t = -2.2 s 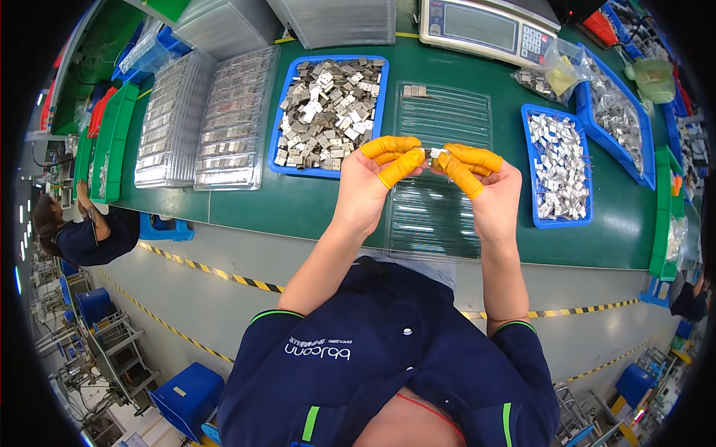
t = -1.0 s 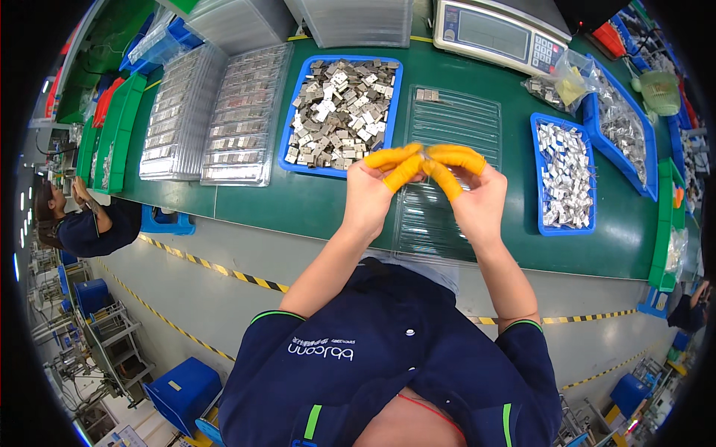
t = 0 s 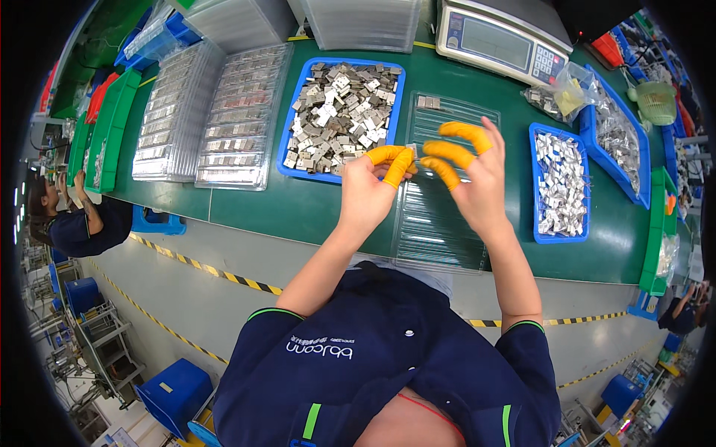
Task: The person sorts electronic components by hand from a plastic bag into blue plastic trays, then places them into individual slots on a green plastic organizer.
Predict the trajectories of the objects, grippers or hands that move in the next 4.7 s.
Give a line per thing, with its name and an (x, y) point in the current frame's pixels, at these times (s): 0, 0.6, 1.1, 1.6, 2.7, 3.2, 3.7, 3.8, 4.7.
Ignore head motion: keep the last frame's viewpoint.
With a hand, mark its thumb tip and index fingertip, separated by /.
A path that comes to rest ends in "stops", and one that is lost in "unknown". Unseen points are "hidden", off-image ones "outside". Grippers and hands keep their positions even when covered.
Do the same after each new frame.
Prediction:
small metal connector shell: (411, 151) (444, 104) stops
small metal connector shell: hidden hidden hidden hidden (438, 162) (430, 159) (431, 168) (433, 169) (435, 182)
small white connector insert: hidden hidden hidden hidden (444, 159) (439, 167) (458, 162) (447, 170) (441, 183)
left hand: (407, 157)/(410, 155) (366, 142)/(366, 132) (373, 132)/(368, 118) (377, 126)/(372, 116) (436, 169)/(443, 160) (430, 169)/(424, 146) (424, 175)/(424, 159) (422, 174)/(422, 157) (426, 185)/(420, 161)
right hand: (440, 161)/(439, 145) (461, 114)/(461, 103) (555, 169)/(562, 162) (566, 173)/(571, 164) (444, 167)/(447, 149) (449, 184)/(448, 166) (461, 172)/(458, 155) (454, 176)/(453, 158) (449, 190)/(449, 180)

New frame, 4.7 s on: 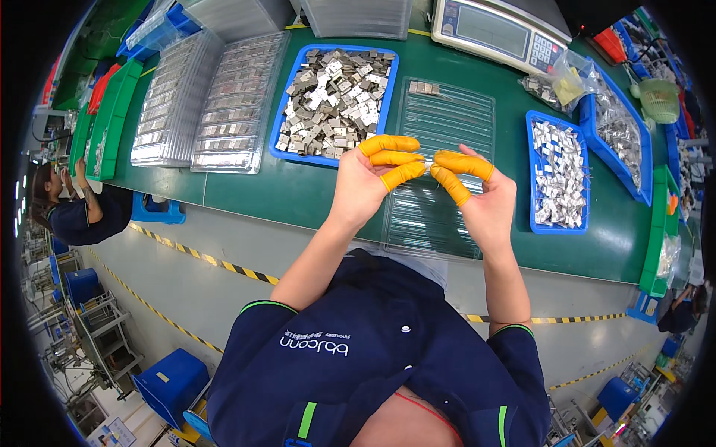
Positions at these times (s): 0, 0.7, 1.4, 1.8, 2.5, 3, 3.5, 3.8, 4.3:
small metal connector shell: (426, 164) (436, 181) (418, 140) (409, 131) (400, 132) (409, 131) (446, 92) stops
small white connector insert: (432, 165) (441, 184) hidden hidden hidden hidden hidden hidden hidden
left hand: (417, 167)/(412, 144) (426, 184)/(425, 154) (419, 152)/(425, 145) (409, 140)/(418, 136) (398, 128)/(398, 114) (407, 126)/(397, 105) (371, 125)/(372, 108) (353, 123)/(351, 105) (367, 112)/(358, 107)
right hand: (440, 173)/(441, 162) (434, 193)/(434, 168) (437, 156)/(436, 143) (452, 138)/(452, 125) (426, 143)/(425, 122) (429, 146)/(428, 133) (469, 105)/(465, 95) (474, 102)/(473, 92) (544, 165)/(551, 156)

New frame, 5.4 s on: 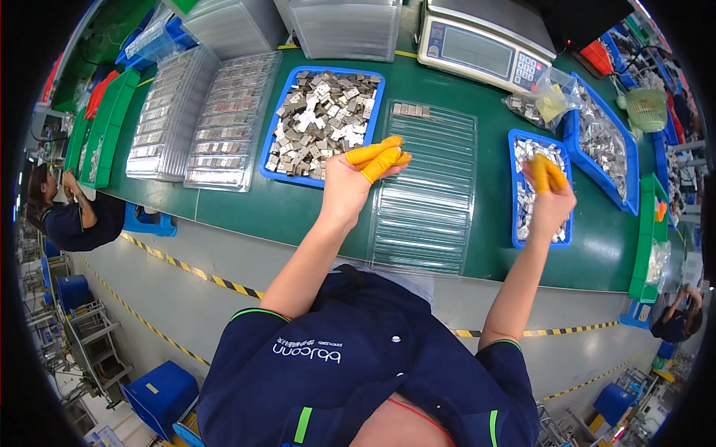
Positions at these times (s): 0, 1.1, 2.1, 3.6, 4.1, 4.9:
small metal connector shell: (401, 151) (405, 152) (397, 166) (410, 148) (402, 149) (433, 116)
small white connector insert: (533, 160) (412, 152) (405, 168) hidden hidden hidden
left hand: (392, 152)/(395, 140) (399, 156)/(403, 145) (383, 170)/(389, 162) (398, 155)/(408, 159) (396, 144)/(407, 148) (346, 137)/(342, 122)
right hand: (538, 164)/(541, 156) (418, 160)/(414, 145) (417, 173)/(416, 170) (420, 168)/(417, 152) (423, 158)/(421, 142) (492, 132)/(496, 119)

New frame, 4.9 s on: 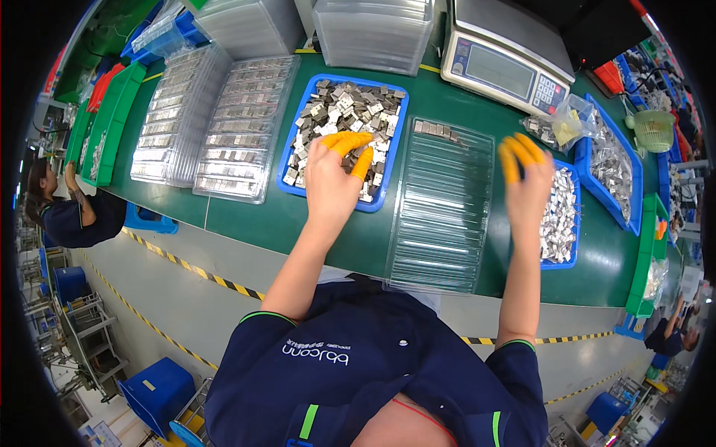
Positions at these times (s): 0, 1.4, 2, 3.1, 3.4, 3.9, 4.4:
small metal connector shell: (454, 136) (469, 142) (459, 171) (457, 134) stops
left hand: (368, 154)/(365, 139) (417, 168)/(417, 161) (457, 172)/(460, 187) (421, 188)/(431, 193) (390, 171)/(397, 170) (374, 157)/(372, 143) (384, 156)/(380, 140)
right hand: (511, 157)/(516, 145) (484, 151)/(486, 141) (469, 173)/(476, 160) (472, 142)/(471, 131) (490, 143)/(494, 132) (546, 207)/(551, 200) (550, 212)/(557, 210)

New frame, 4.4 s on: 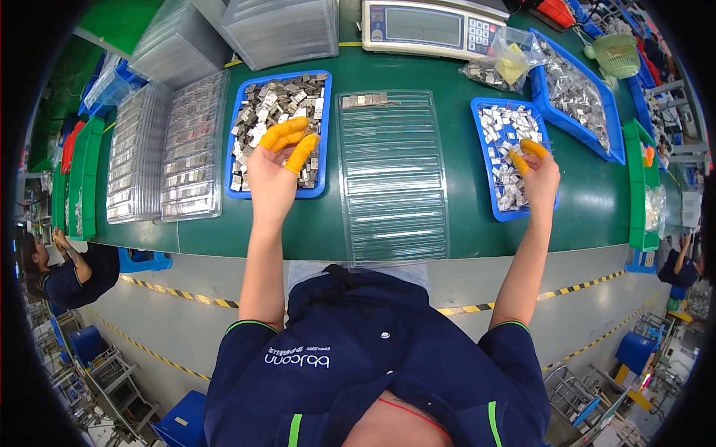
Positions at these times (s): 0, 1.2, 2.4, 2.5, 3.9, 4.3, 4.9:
small metal connector shell: (310, 129) (383, 175) (367, 162) (368, 162) (386, 98) stops
small white connector insert: (517, 149) (392, 176) hidden hidden hidden hidden hidden
left hand: (312, 142)/(306, 127) (376, 180)/(371, 155) (361, 167)/(372, 161) (362, 168)/(372, 162) (304, 159)/(298, 145) (288, 158)/(288, 143) (319, 163)/(318, 144)
right hand: (516, 156)/(524, 153) (402, 185)/(403, 162) (387, 172)/(380, 159) (391, 169)/(385, 158) (515, 147)/(522, 139) (501, 136)/(506, 122) (495, 145)/(498, 132)

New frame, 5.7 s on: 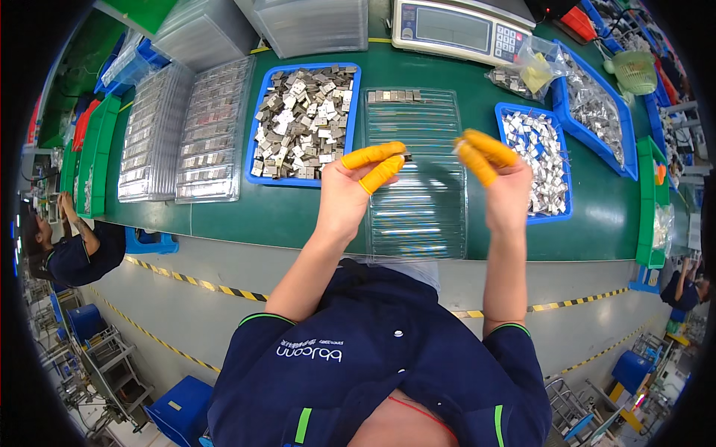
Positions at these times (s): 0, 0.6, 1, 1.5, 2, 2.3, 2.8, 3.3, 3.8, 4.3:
small metal connector shell: (405, 156) (411, 161) (404, 160) (407, 165) (415, 188) (414, 164) (404, 152) (401, 142) (433, 99) (428, 99)
small white connector insert: (459, 143) (422, 158) (413, 157) (416, 166) (421, 194) hidden hidden hidden hidden hidden
left hand: (394, 162)/(396, 146) (404, 170)/(402, 152) (393, 165)/(393, 149) (395, 168)/(393, 149) (410, 189)/(400, 136) (408, 171)/(396, 135) (402, 164)/(409, 160) (401, 156)/(409, 150) (421, 196)/(398, 148) (415, 198)/(394, 149)
right hand: (468, 151)/(469, 134) (429, 168)/(439, 152) (423, 174)/(427, 152) (429, 175)/(431, 157) (415, 202)/(412, 172) (418, 178)/(418, 158) (428, 166)/(424, 153) (427, 155)/(420, 140) (458, 107)/(453, 95) (495, 112)/(495, 97)

